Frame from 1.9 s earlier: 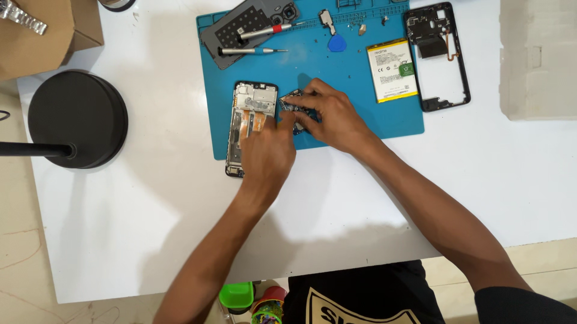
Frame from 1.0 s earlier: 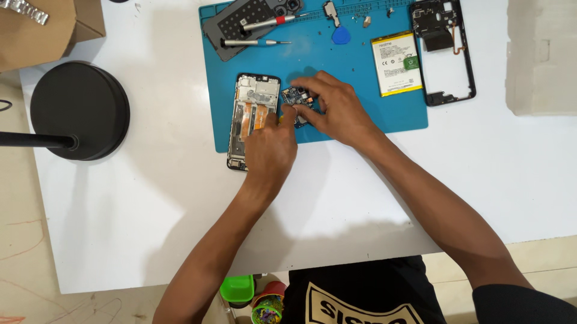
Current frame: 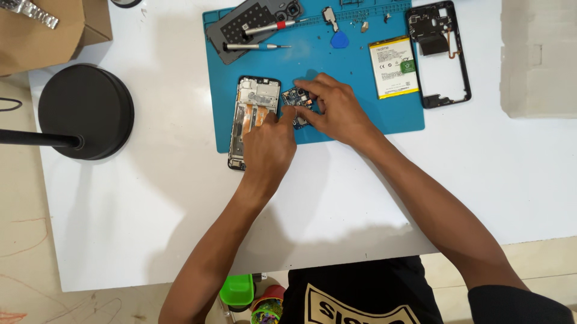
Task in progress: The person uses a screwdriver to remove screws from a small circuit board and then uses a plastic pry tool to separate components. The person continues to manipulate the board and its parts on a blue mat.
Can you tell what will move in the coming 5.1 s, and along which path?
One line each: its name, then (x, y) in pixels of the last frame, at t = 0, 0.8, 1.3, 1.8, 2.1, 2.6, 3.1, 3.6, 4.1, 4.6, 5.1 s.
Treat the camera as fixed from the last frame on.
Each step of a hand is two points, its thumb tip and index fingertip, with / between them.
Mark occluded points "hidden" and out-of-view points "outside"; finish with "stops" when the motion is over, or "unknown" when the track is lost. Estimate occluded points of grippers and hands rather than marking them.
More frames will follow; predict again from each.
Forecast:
small blue circuit board: (298, 103) (299, 101) (298, 103) (297, 104) (297, 102) (297, 102) (299, 103) (301, 102) (304, 97) (304, 94) (310, 94)
yellow-banded screwdriver: hidden (285, 117) hidden hidden hidden hidden (284, 113) (247, 108) (216, 104) (218, 105) (214, 110)
phone chassis with orange flex cables: (253, 124) (253, 124) (253, 124) (253, 124) (253, 124) (253, 124) (253, 124) (253, 124) (253, 124) (257, 119) (264, 117)
left hand: (283, 121)/(289, 113) (287, 120)/(288, 102) (283, 122)/(288, 112) (285, 123)/(285, 108) (286, 121)/(288, 108) (285, 118)/(287, 108) (292, 103)/(286, 100) (265, 98)/(267, 89) (226, 95)/(219, 88) (274, 104)/(236, 95) (286, 106)/(241, 83)
right hand: (298, 114)/(295, 83) (300, 110)/(296, 81) (295, 113)/(292, 82) (295, 113)/(291, 82) (296, 114)/(291, 82) (297, 113)/(292, 82) (305, 76)/(299, 74) (321, 62)/(318, 79) (296, 109)/(323, 88) (295, 106)/(317, 83) (300, 114)/(320, 77)

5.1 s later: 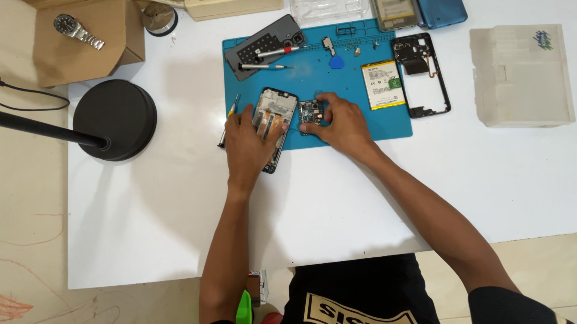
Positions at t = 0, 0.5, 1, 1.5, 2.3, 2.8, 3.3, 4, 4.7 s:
left hand: (289, 125)/(249, 104) (252, 112)/(228, 99) (298, 117)/(290, 98) (300, 120)/(302, 105) (303, 123)/(301, 109) (300, 121)/(300, 113) (299, 119)/(299, 106) (300, 118)/(298, 98) (300, 115)/(302, 109)
right hand: (301, 133)/(320, 101) (308, 111)/(316, 94) (309, 109)/(309, 92) (310, 112)/(306, 103) (320, 117)/(314, 100) (315, 127)/(309, 105) (312, 124)/(307, 100) (314, 123)/(308, 102) (310, 128)/(306, 96)

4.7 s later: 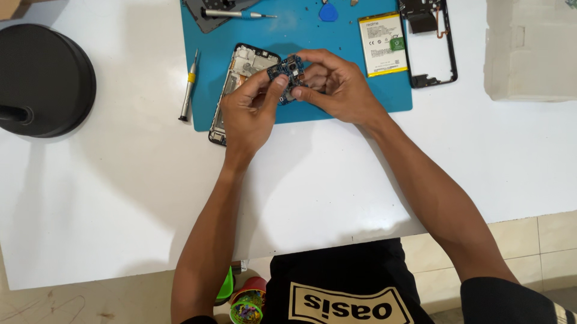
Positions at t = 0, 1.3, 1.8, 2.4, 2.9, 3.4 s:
small blue circuit board: (287, 76) (289, 60) (287, 62) (285, 65) (284, 66) (285, 70)
phone chassis with orange flex cables: (243, 95) (257, 93) (257, 93) (258, 94) (258, 96) (262, 96)
left hand: (282, 79)/(284, 71) (274, 119)/(241, 68) (281, 111)/(243, 67) (290, 106)/(250, 81) (275, 117)/(247, 72) (286, 108)/(252, 72)
right hand: (293, 93)/(290, 54) (292, 66)/(297, 38) (293, 67)/(297, 38) (292, 71)/(294, 44) (291, 72)/(290, 45) (292, 77)/(290, 49)

